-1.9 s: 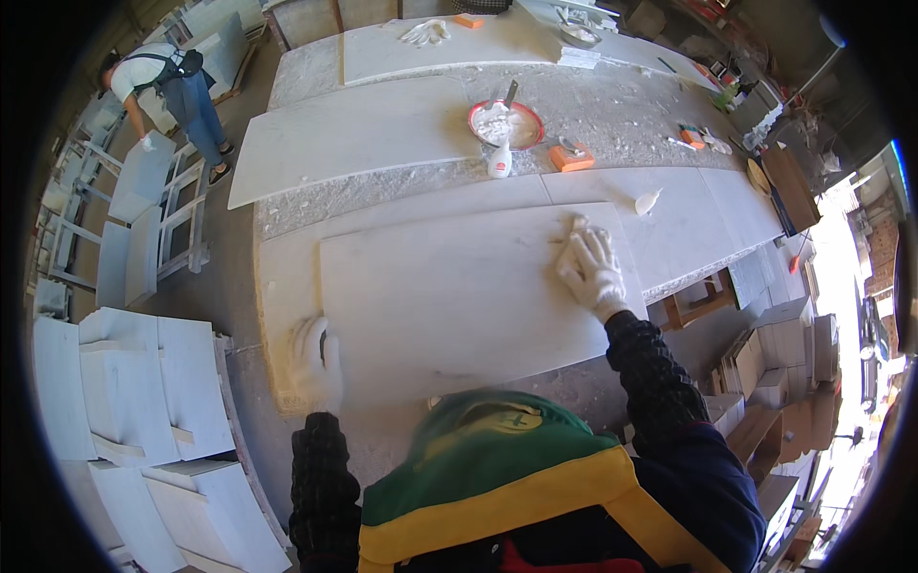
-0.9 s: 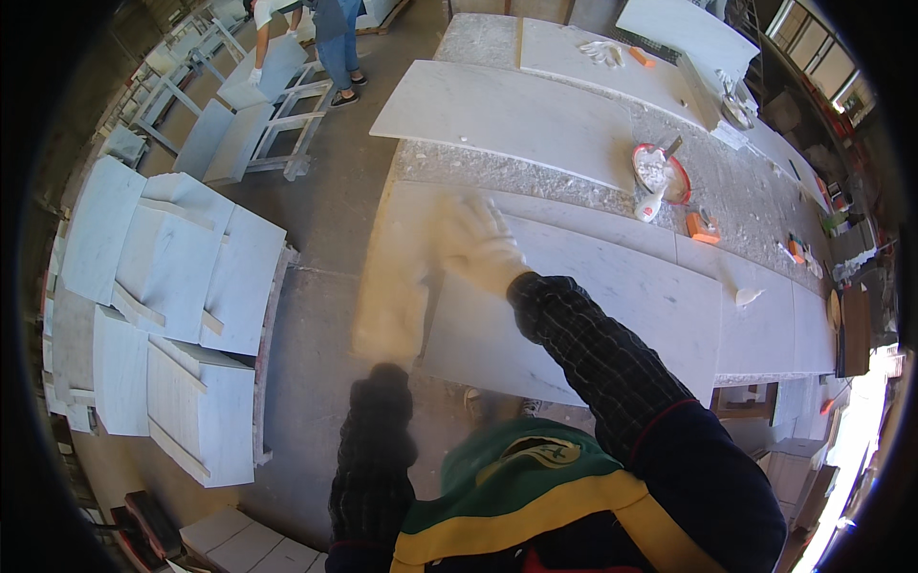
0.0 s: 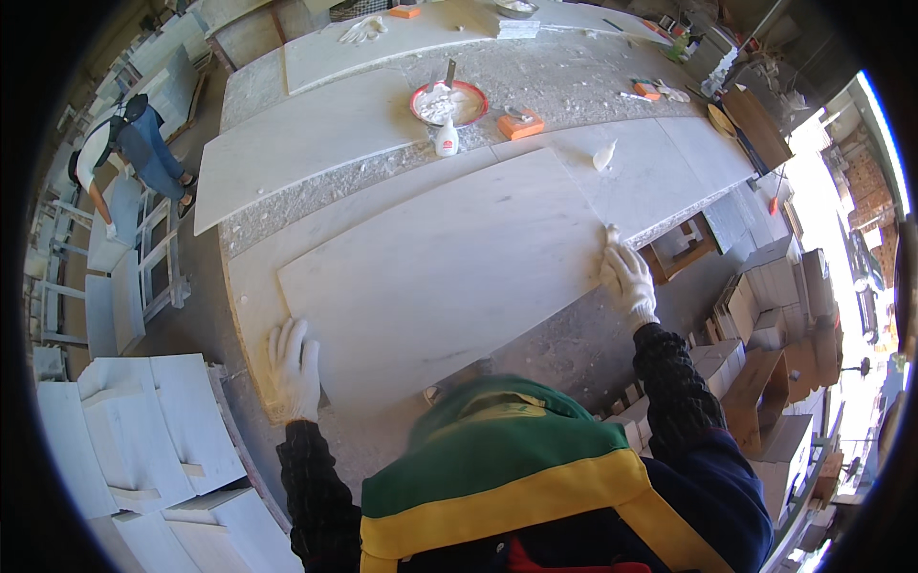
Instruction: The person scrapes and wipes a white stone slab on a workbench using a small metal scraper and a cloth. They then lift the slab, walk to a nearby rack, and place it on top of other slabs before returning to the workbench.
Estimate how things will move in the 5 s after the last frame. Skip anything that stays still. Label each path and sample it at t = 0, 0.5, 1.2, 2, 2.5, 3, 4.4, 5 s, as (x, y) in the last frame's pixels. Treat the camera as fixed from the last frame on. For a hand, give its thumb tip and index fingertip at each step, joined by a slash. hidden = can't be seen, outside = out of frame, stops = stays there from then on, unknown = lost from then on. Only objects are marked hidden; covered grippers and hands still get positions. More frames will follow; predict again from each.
white cloth rag: (610, 236) (609, 170) (548, 106) stops
small white glue bottle: (446, 139) (446, 139) (446, 139) (446, 139) (443, 139) (347, 196) (334, 210) (334, 209)
small metal scraper: (518, 115) (518, 115) (518, 115) (518, 115) (518, 115) (518, 115) (485, 118) (482, 128)
left hand: (310, 345)/(301, 326) (309, 329)/(299, 315) (307, 336)/(295, 325) (436, 181)/(411, 164) (451, 155)/(438, 158) (354, 210)/(345, 211) (344, 220)/(326, 226) (342, 219)/(323, 224)
right hand: (607, 272)/(610, 248) (604, 185)/(607, 169) (509, 150)/(511, 125) (487, 189)/(487, 182) (486, 192)/(484, 184) (491, 179)/(489, 173) (473, 116)/(491, 122) (491, 129)/(487, 126)

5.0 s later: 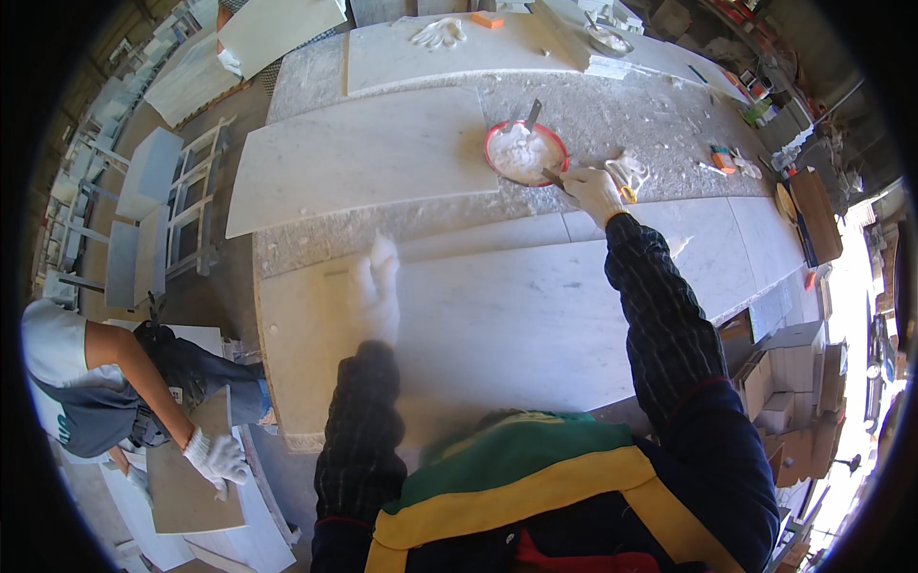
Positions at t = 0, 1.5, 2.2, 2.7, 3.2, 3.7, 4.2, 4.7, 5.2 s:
small white glue bottle: (383, 256) (383, 251) (384, 250) (384, 249) (385, 249) (385, 252) (438, 305) (441, 302) (444, 300)
small metal scraper: (554, 179) (501, 305) (503, 301) (499, 295) (506, 314) (507, 311) (521, 346) stops
left hand: (390, 262)/(367, 259) (392, 258)/(365, 255) (393, 258)/(368, 253) (391, 259)/(368, 254) (391, 258)/(368, 255) (392, 260)/(371, 257) (431, 317)/(423, 295) (431, 311)/(423, 291) (433, 308)/(424, 291)
right hand: (563, 184)/(559, 178) (506, 318)/(503, 299) (503, 314)/(504, 300) (501, 309)/(502, 292) (509, 326)/(506, 308) (519, 325)/(514, 310) (532, 368)/(531, 344) stops

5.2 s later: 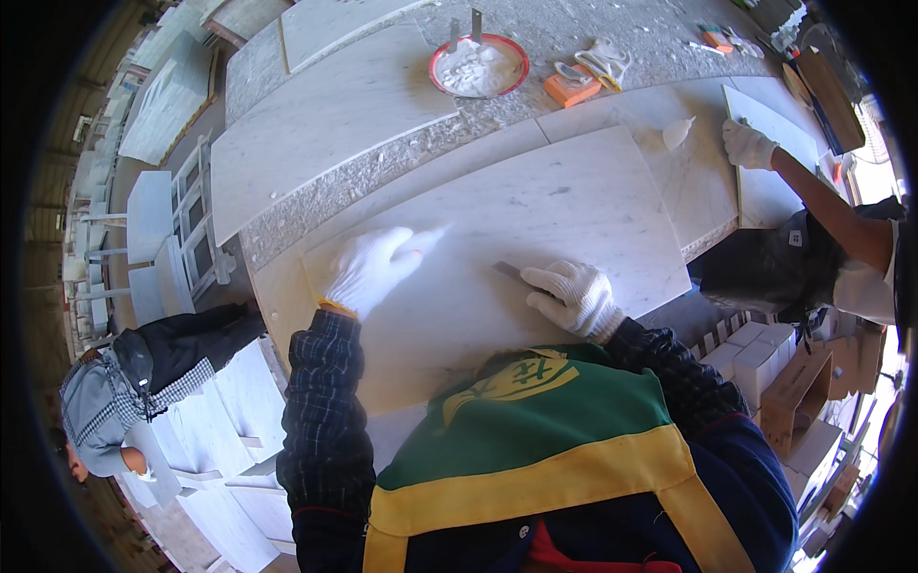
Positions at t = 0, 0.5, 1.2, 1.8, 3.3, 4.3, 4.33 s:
small white glue bottle: (420, 244) (421, 241) (422, 239) (420, 241) (423, 239) (359, 214) (355, 210)
left hand: (416, 254)/(407, 238) (416, 252)/(405, 237) (417, 252)/(404, 236) (414, 254)/(401, 236) (419, 249)/(405, 236) (363, 230)/(347, 217) (360, 224)/(347, 212)

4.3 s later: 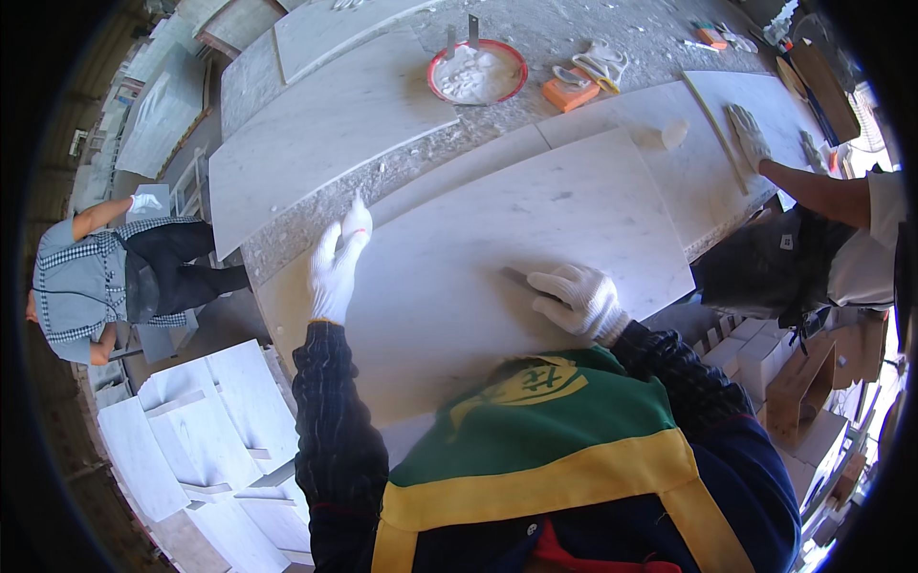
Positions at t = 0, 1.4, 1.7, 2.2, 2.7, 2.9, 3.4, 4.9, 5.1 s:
small white glue bottle: (357, 221) (363, 182) stops
small metal scraper: (521, 278) (571, 220) (569, 219) (568, 220) (568, 220) (566, 218) (567, 219) (581, 210) (514, 252)
left hand: (364, 235)/(349, 223) (476, 271)/(461, 209) (467, 265)/(452, 204) (469, 223)/(452, 181) (468, 225)/(455, 187) (478, 253)/(475, 212) (435, 217)/(427, 187) (320, 274)/(300, 272) (408, 285)/(405, 267)
right hand: (538, 302)/(535, 276) (570, 240)/(577, 219) (568, 239)/(576, 220) (567, 239)/(575, 220) (566, 237)/(573, 218) (566, 239)/(572, 219) (566, 237)/(572, 219) (579, 236)/(587, 213) (529, 280)/(530, 250)

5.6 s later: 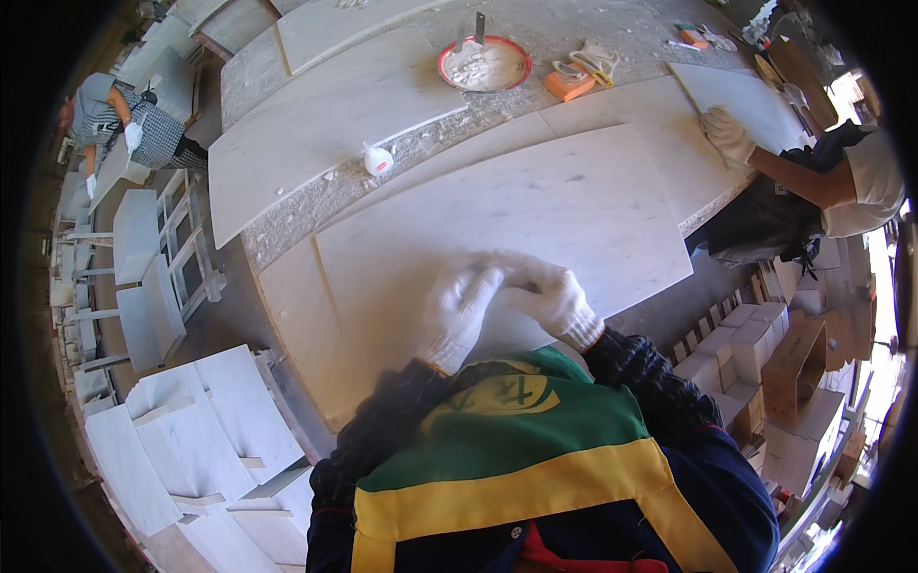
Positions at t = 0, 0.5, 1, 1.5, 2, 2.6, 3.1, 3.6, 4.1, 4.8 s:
small metal scraper: (595, 232) (650, 239) (507, 208) (499, 207) (488, 202) (503, 206) (482, 198) (481, 197) (475, 198) (601, 244)
left hand: (493, 278)/(491, 262) (490, 228)/(479, 193) (389, 221)/(376, 198) (394, 223)/(381, 200) unknown
right hand: (511, 290)/(508, 258) (643, 252)/(639, 239) (515, 218)/(509, 193) (505, 220)/(496, 194) (493, 218)/(487, 195) (503, 220)/(500, 199) (482, 215)/(480, 194) (482, 215)/(482, 193) (477, 210)/(475, 190) (597, 256)/(607, 225)

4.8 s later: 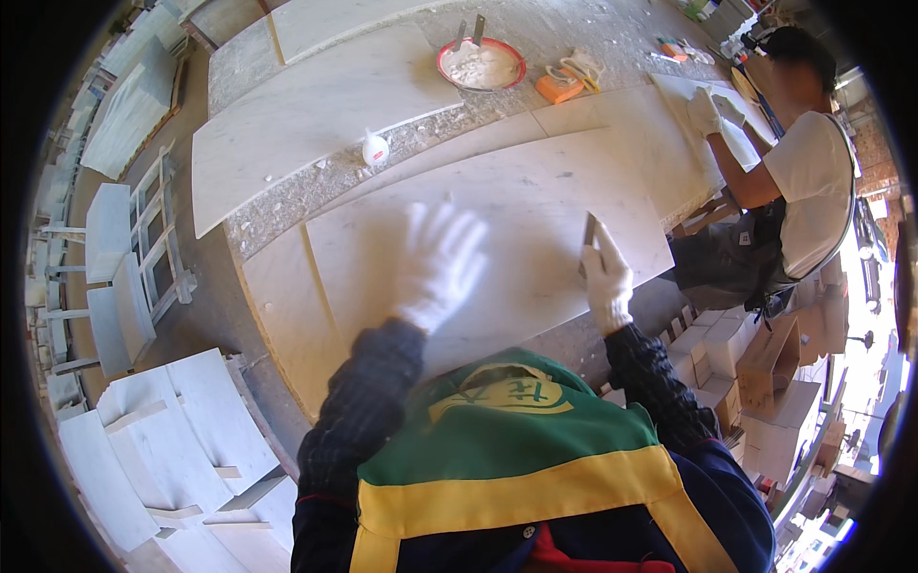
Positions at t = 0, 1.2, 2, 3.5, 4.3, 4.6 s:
small metal scraper: (588, 238) (482, 197) (540, 271) (501, 89) (505, 240) (501, 230)
left hand: (477, 254)/(476, 222) (409, 297)/(391, 268) (465, 251)/(468, 222) (467, 251)/(467, 217) (383, 165)/(356, 146) (385, 160)/(368, 155)
right hand: (585, 249)/(593, 221) (487, 218)/(475, 189) (554, 294)/(551, 258) (512, 90)/(505, 88) (523, 245)/(514, 241) (519, 234)/(512, 231)

